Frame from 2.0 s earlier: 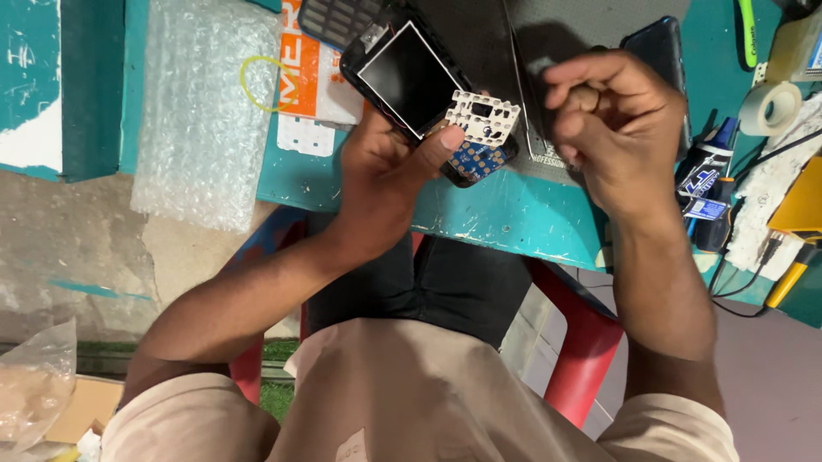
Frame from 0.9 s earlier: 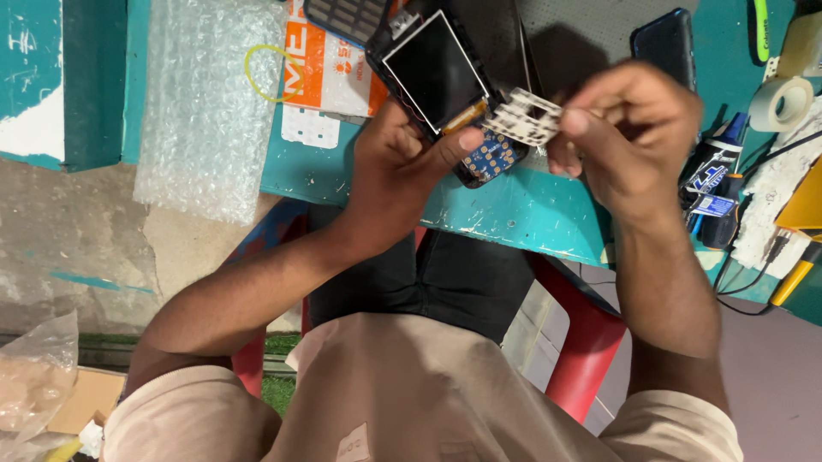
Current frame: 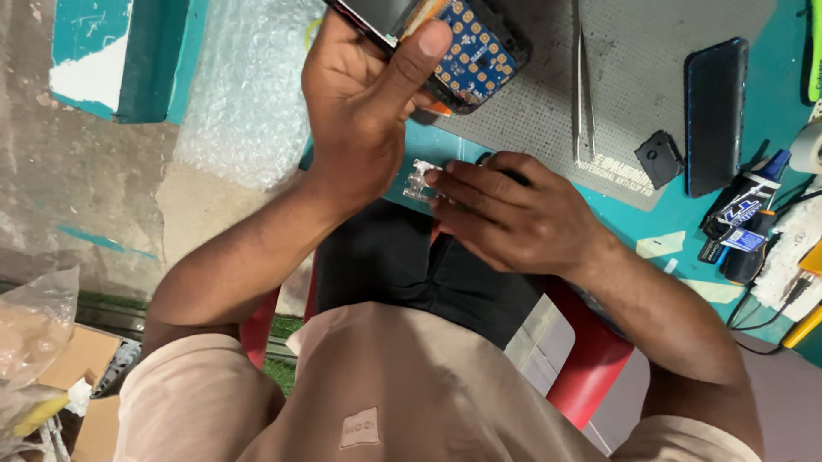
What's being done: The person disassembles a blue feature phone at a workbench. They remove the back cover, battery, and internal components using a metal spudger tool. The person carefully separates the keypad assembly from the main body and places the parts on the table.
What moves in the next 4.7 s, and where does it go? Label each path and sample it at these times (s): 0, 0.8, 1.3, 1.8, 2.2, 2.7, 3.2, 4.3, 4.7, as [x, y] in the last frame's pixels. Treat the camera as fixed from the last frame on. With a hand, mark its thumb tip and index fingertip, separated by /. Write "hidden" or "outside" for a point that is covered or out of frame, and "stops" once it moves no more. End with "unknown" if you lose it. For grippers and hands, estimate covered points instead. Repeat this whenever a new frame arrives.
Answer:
opened feature phone with blue circuit board: [430, 23] [445, 31] [461, 29] [501, 31] [521, 60] [515, 65] [522, 72] [536, 78] [547, 78]
white keypad dome sheet: [423, 182] [434, 192] [429, 185] [461, 185] stops
long metal tweezers: [582, 74] [582, 74] [582, 74] [582, 74] [620, 61] [707, 33] [710, 27] [706, 24] [699, 30]
left hand: [429, 45]/[414, 21] [450, 53]/[436, 27] [459, 53]/[447, 19] [511, 75]/[502, 45] [513, 101]/[519, 63] [505, 106]/[515, 74] [512, 111]/[521, 79] [527, 112]/[540, 77] [535, 112]/[553, 76]
right hand: [445, 218]/[440, 200] [437, 241]/[430, 172] [439, 252]/[424, 198] [610, 118]/[666, 100] [629, 108]/[667, 109] [701, 78]/[739, 96] [698, 74]/[744, 74] [695, 74]/[748, 39] [711, 73]/[745, 32]

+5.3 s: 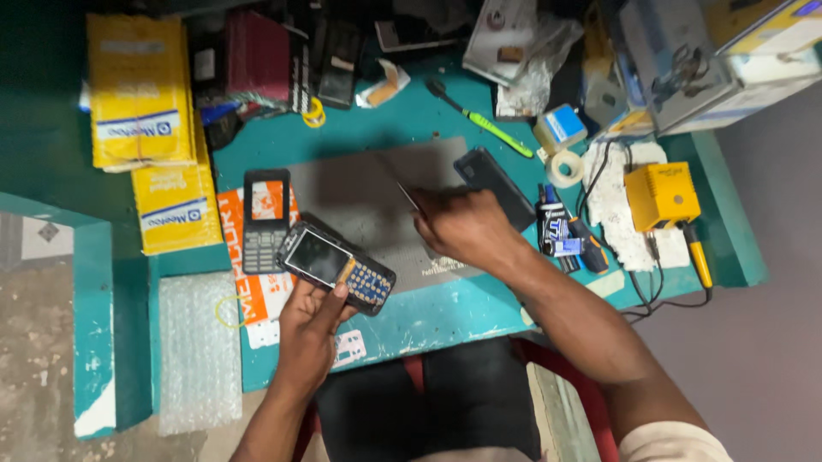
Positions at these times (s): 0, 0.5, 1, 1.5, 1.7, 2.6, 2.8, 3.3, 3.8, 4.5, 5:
right hand: [423, 215]/[418, 194] [412, 222]/[408, 196] [411, 231]/[411, 207] [409, 234]/[411, 207] [407, 234]/[409, 206] [410, 237]/[396, 196] [415, 236]/[394, 200] [408, 239]/[393, 214] [412, 233]/[400, 212] [412, 230]/[406, 228] [410, 235]/[409, 230]

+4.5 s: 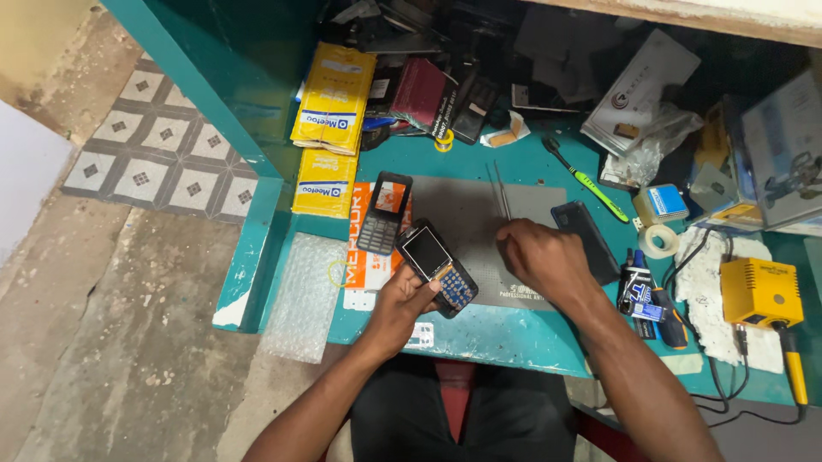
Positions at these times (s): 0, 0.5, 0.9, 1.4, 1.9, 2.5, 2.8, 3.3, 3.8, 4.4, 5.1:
long metal tweezers: [502, 205] [501, 215] [505, 215] [508, 218] [508, 220] [505, 224] [507, 224] [508, 224] [511, 228] [510, 217] [503, 216]
right hand: [509, 239]/[505, 236] [506, 244]/[505, 241] [502, 244]/[507, 234] [495, 248]/[506, 239] [486, 265]/[500, 248] [491, 280]/[486, 258] [488, 275]/[486, 260] [487, 276]/[493, 264] [487, 272]/[492, 261] [487, 264]/[492, 255] [490, 262]/[486, 245]

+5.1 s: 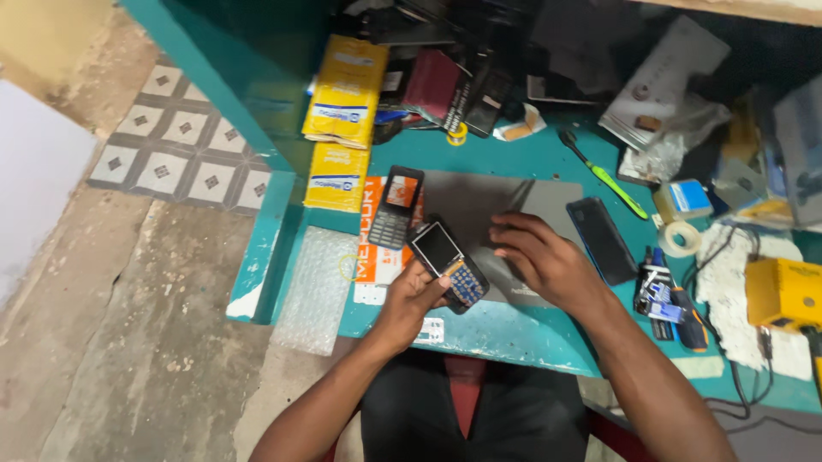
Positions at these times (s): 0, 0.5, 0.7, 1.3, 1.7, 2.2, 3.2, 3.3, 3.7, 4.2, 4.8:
long metal tweezers: [515, 208] [526, 228] [532, 178] [631, 290] [609, 250] [591, 181] [578, 122] [510, 116] [435, 59] [528, 237] [518, 251]
right hand: [501, 254]/[498, 237] [531, 230]/[520, 230] [570, 203]/[560, 204] [716, 285]/[726, 265] [656, 213]/[664, 191] [621, 114]/[630, 103] [574, 144]/[574, 97] [519, 159]/[513, 103] [458, 133]/[428, 115] [535, 215]/[519, 192] [524, 238]/[508, 211]

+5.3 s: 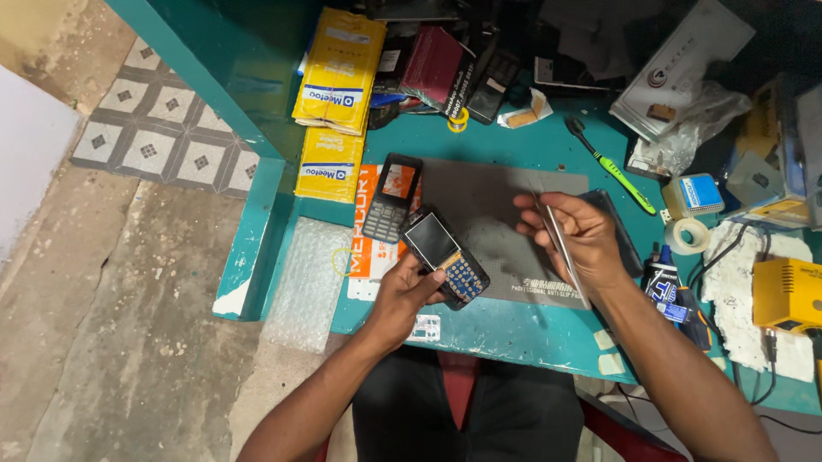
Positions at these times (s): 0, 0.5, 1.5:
long metal tweezers: [557, 241] [563, 224] [536, 205]
left hand: [442, 272]/[447, 255] [441, 271]/[447, 254] [451, 265]/[444, 238]
right hand: [541, 236]/[542, 197] [528, 229]/[514, 213] [505, 229]/[503, 215]

